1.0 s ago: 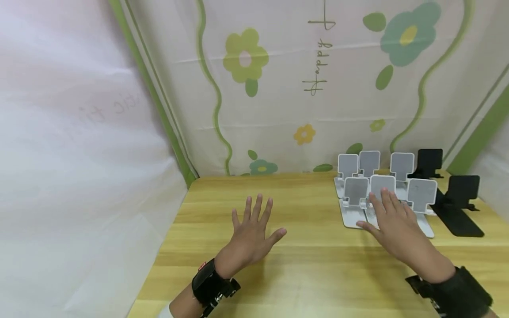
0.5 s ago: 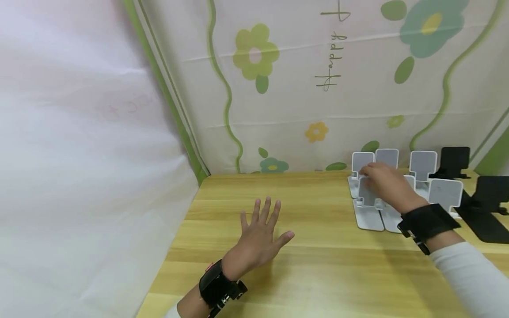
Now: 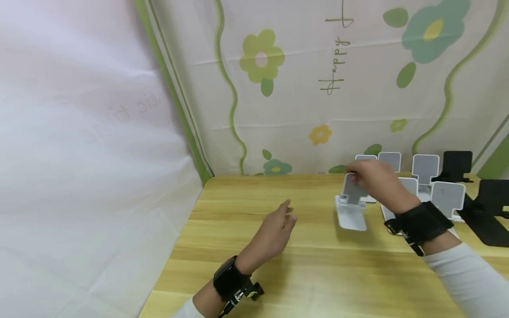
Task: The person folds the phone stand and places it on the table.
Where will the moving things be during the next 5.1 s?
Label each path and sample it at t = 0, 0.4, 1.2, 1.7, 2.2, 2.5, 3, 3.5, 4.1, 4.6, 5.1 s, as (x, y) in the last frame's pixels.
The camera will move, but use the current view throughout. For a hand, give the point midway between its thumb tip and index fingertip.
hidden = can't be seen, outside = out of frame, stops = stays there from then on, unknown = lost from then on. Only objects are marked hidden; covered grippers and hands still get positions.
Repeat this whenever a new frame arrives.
white phone stand: (352, 202) (317, 209) (312, 204) (304, 202) (290, 195) (287, 193) (290, 199) (299, 202) stops
left hand: (294, 209) (313, 216) (309, 213) (303, 209) (290, 195) (283, 192) (286, 197) (289, 198) (296, 203) (302, 209) (300, 215)
right hand: (351, 178) (315, 181) (307, 186) (306, 179) (293, 197) (287, 207) (299, 191) (305, 197) (307, 202) (305, 207) (303, 209)

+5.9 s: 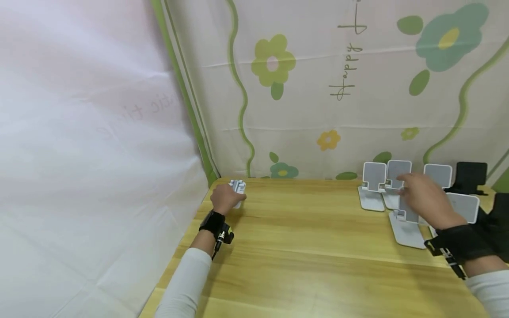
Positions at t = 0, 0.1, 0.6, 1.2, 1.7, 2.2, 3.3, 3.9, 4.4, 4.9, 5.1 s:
white phone stand: (237, 191) (233, 193) (225, 198) (225, 198) stops
white phone stand: (407, 218) (407, 218) (407, 216) (408, 217) (386, 207) (343, 210) (336, 202) (332, 203) (316, 190) (319, 196) (320, 197)
left hand: (238, 198) (233, 199) (224, 204) (225, 205) (274, 191) (331, 219) (326, 216) (321, 210) (309, 192) (310, 196) (311, 198)
right hand: (401, 186) (404, 189) (410, 190) (411, 190) (391, 181) (350, 181) (337, 181) (332, 183) (316, 203) (329, 185) (327, 193)

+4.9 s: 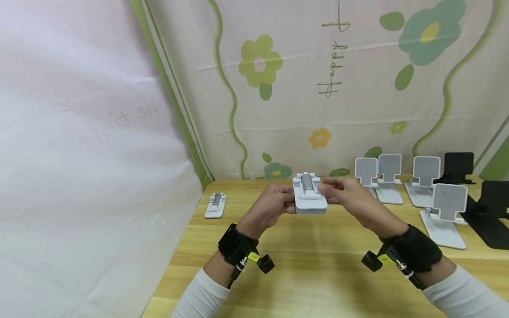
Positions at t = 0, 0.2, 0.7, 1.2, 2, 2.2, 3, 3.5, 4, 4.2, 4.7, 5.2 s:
white phone stand: (309, 193) (310, 194) (314, 196) (315, 200) (295, 192) (272, 191) (238, 199) (239, 201) (238, 203) stops
white phone stand: (446, 215) (446, 215) (446, 215) (446, 215) (446, 215) (446, 215) (440, 215) (439, 214) (443, 217) (442, 217) (370, 202) (347, 208)
left hand: (302, 195) (303, 196) (307, 197) (311, 197) (295, 203) (272, 203) (238, 210) (240, 213) (239, 210) (242, 202) (305, 198) (325, 217)
right hand: (320, 183) (319, 190) (321, 192) (322, 198) (337, 190) (376, 185) (453, 190) (453, 190) (454, 190) (447, 189) (376, 181) (348, 186)

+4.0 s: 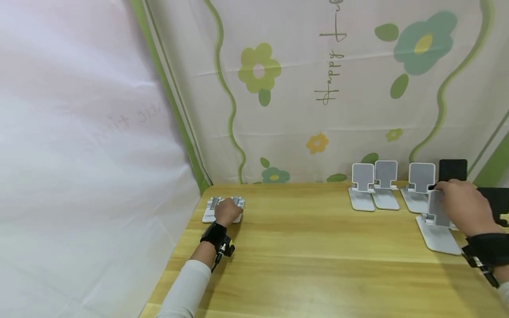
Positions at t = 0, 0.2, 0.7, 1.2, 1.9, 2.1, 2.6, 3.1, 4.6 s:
white phone stand: (437, 222) (436, 221) (361, 205) (336, 211) (334, 202) (333, 202) (335, 203) (331, 203) (315, 200)
left hand: (237, 214) (240, 206) (303, 202) (323, 221) (326, 221) (324, 221) (325, 222) (322, 220) (308, 208)
right hand: (448, 195) (441, 194) (372, 186) (344, 191) (334, 185) (334, 187) (334, 186) (332, 180) (319, 195)

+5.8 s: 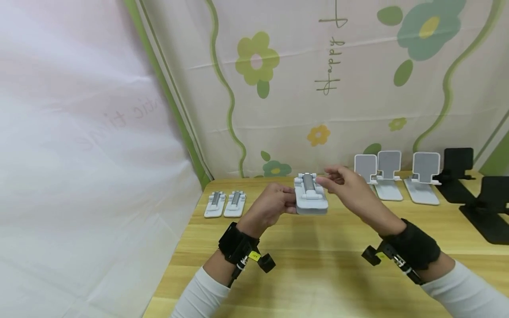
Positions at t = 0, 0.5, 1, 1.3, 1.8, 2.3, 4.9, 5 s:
white phone stand: (310, 193) (313, 194) (313, 198) (312, 198) (312, 196) (307, 195) (255, 203) (255, 203)
black phone stand: (491, 209) (491, 209) (491, 209) (491, 209) (491, 209) (491, 209) (447, 198) (419, 191)
left hand: (303, 197) (305, 197) (308, 197) (306, 198) (317, 200) (310, 208) (261, 196) (275, 198)
right hand: (320, 176) (318, 190) (319, 194) (317, 196) (317, 197) (318, 197) (461, 163) (435, 158)

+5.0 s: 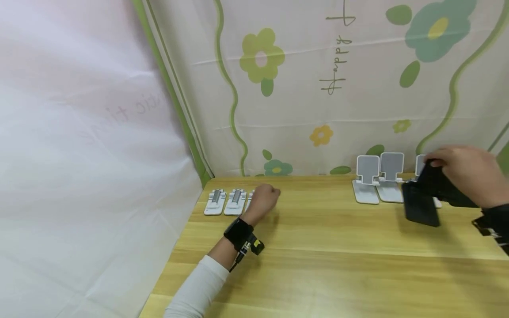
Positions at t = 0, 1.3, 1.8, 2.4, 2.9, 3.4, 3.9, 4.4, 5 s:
black phone stand: (425, 193) (337, 197) (336, 191) (336, 195) (336, 195) (335, 196) (328, 196) (317, 192) (314, 190)
left hand: (277, 197) (326, 213) (326, 209) (325, 213) (325, 214) (323, 214) (316, 207) (306, 197) (303, 194)
right hand: (440, 160) (338, 165) (336, 179) (335, 181) (335, 179) (335, 168) (330, 179) (321, 198) (319, 196)

